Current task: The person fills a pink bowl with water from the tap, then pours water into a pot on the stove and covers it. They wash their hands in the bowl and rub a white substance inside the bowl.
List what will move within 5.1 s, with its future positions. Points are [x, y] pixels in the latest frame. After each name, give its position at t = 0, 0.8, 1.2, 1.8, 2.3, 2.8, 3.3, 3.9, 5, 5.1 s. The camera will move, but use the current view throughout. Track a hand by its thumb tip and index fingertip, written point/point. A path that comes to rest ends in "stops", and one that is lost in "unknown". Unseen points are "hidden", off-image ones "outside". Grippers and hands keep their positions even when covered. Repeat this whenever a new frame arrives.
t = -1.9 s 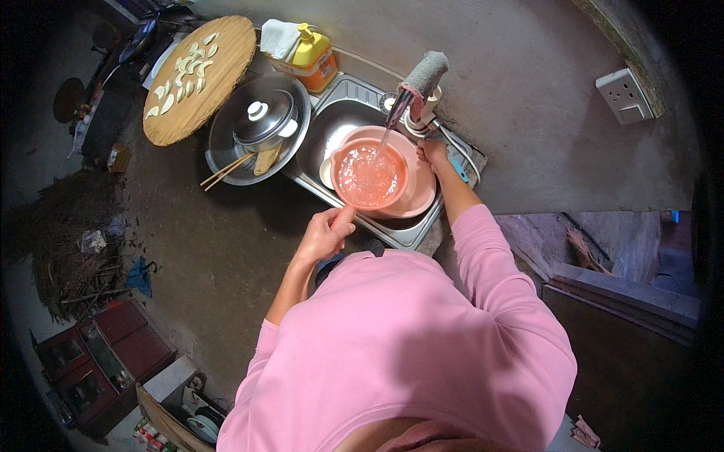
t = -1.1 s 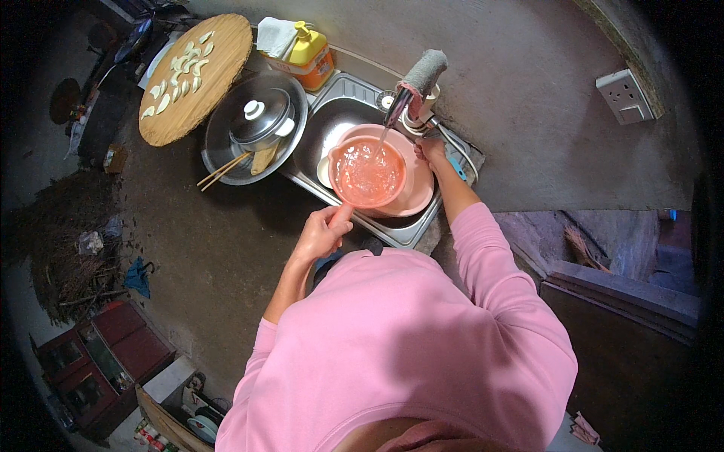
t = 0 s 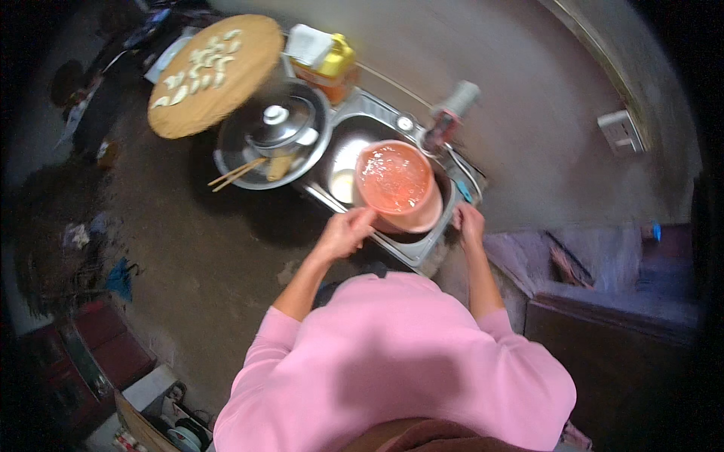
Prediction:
orange-pink plastic water scoop: [394, 179] [198, 203] [113, 192] [80, 146] [84, 107] [90, 84] [93, 69] [97, 63] [118, 25] [120, 24]
glass wok lid with black handle: [149, 25] [149, 25] [149, 25] [149, 25] [149, 25] [173, 20] [145, 14] [100, 34] [88, 71] [87, 73]
left hand: [373, 228]/[372, 214] [193, 258]/[198, 241] [116, 230]/[117, 222] [78, 169]/[81, 166] [80, 123]/[83, 122] [84, 99]/[87, 98] [86, 82]/[89, 81] [91, 74]/[92, 73] [106, 37]/[112, 34] [108, 35]/[113, 33]
right hand: [459, 203]/[456, 209] [239, 167]/[242, 170] [125, 147]/[126, 152] [108, 84]/[108, 86] [148, 22]/[154, 26] [177, 12]/[175, 12] [146, 12]/[144, 14] [106, 28]/[107, 30] [79, 78]/[79, 79] [78, 80]/[79, 82]

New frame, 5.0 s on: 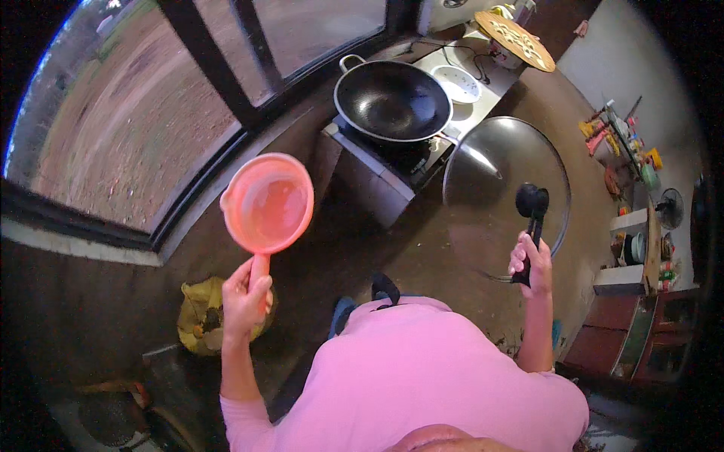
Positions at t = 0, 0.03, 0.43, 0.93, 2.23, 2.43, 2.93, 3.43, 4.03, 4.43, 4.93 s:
orange-pink plastic water scoop: [268, 205] [277, 188] [357, 98] [378, 85] [379, 85] [378, 81] [382, 65] [369, 74] [450, 86] [501, 117] [421, 65]
glass wok lid with black handle: [507, 198] [513, 197] [541, 226] [548, 231] [541, 196] [541, 194] [538, 193] [541, 187] [541, 203] [536, 210] [539, 221]
left hand: [268, 282]/[265, 263] [273, 267]/[270, 248] [324, 147]/[323, 139] [349, 115]/[343, 113] [352, 112]/[345, 106] [352, 105]/[346, 98] [344, 108]/[352, 84] [351, 124]/[347, 100] [442, 148]/[431, 134] [495, 154]/[491, 150] [430, 80]/[427, 83]
right hand: [525, 235]/[522, 238] [531, 235]/[527, 238] [552, 252]/[548, 254] [557, 249]/[552, 249] [552, 211]/[548, 214] [551, 210]/[547, 212] [550, 207]/[546, 209] [551, 203]/[549, 207] [549, 215]/[545, 215] [544, 219]/[540, 220] [543, 232]/[540, 235]

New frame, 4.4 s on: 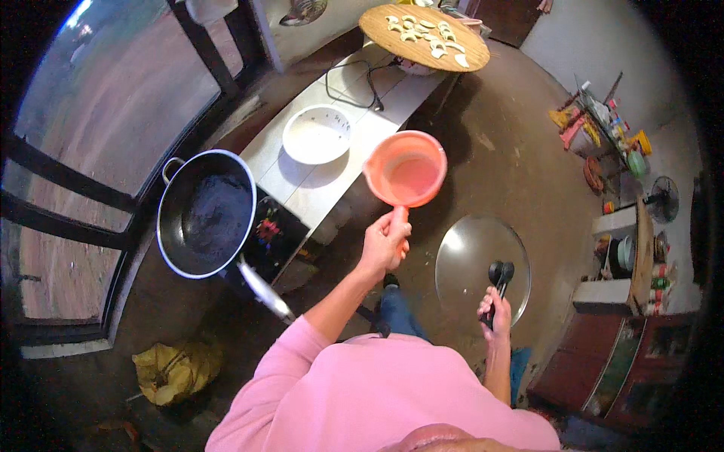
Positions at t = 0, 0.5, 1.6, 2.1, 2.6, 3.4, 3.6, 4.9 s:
orange-pink plastic water scoop: [406, 171] [332, 94] [378, 77] stops
glass wok lid with black handle: [483, 278] [495, 285] [273, 219] [197, 224] [209, 211] [232, 178] stops
left hand: [408, 224]/[405, 214] [348, 109]/[347, 112] [291, 405]/[287, 401] [292, 423]/[288, 420] [261, 415]/[258, 410] outside outside [215, 437]/[218, 437]
right hand: [495, 289]/[490, 291] [500, 294]/[496, 298] [275, 241]/[292, 251] [181, 223]/[187, 229] [190, 215]/[195, 220] [158, 383]/[157, 381] [163, 376]/[161, 374] [208, 345]/[208, 339]

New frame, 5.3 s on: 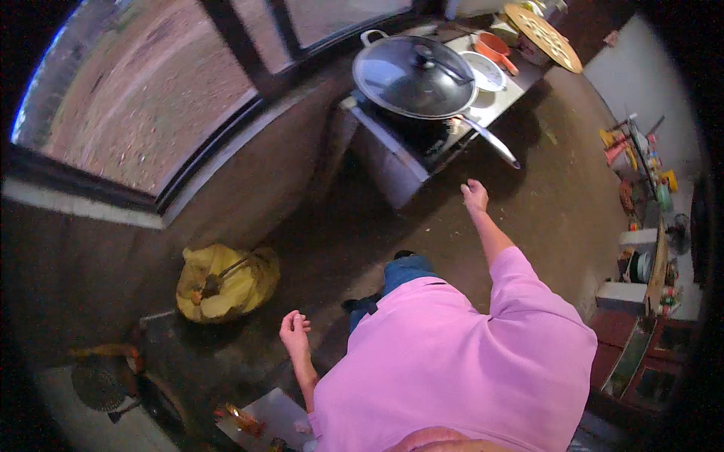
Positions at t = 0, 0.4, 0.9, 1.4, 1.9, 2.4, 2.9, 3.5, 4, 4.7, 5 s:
left hand: [298, 317]/[298, 313] [393, 291]/[388, 287] [439, 313]/[433, 310] [477, 351]/[472, 350] [478, 328]/[474, 328] [517, 220]/[519, 229] [583, 141]/[581, 143] [605, 97]/[604, 98] [577, 59]/[574, 59] [549, 44]/[549, 48] [553, 47]/[551, 50]
right hand: [460, 185]/[467, 180] [456, 154]/[460, 151] [445, 151]/[445, 148] [440, 147]/[441, 149] [490, 184]/[490, 181] [571, 260]/[572, 261] [583, 155]/[581, 159] [603, 193]/[601, 194] [598, 96]/[598, 97] [557, 47]/[555, 49] [560, 45]/[558, 46]

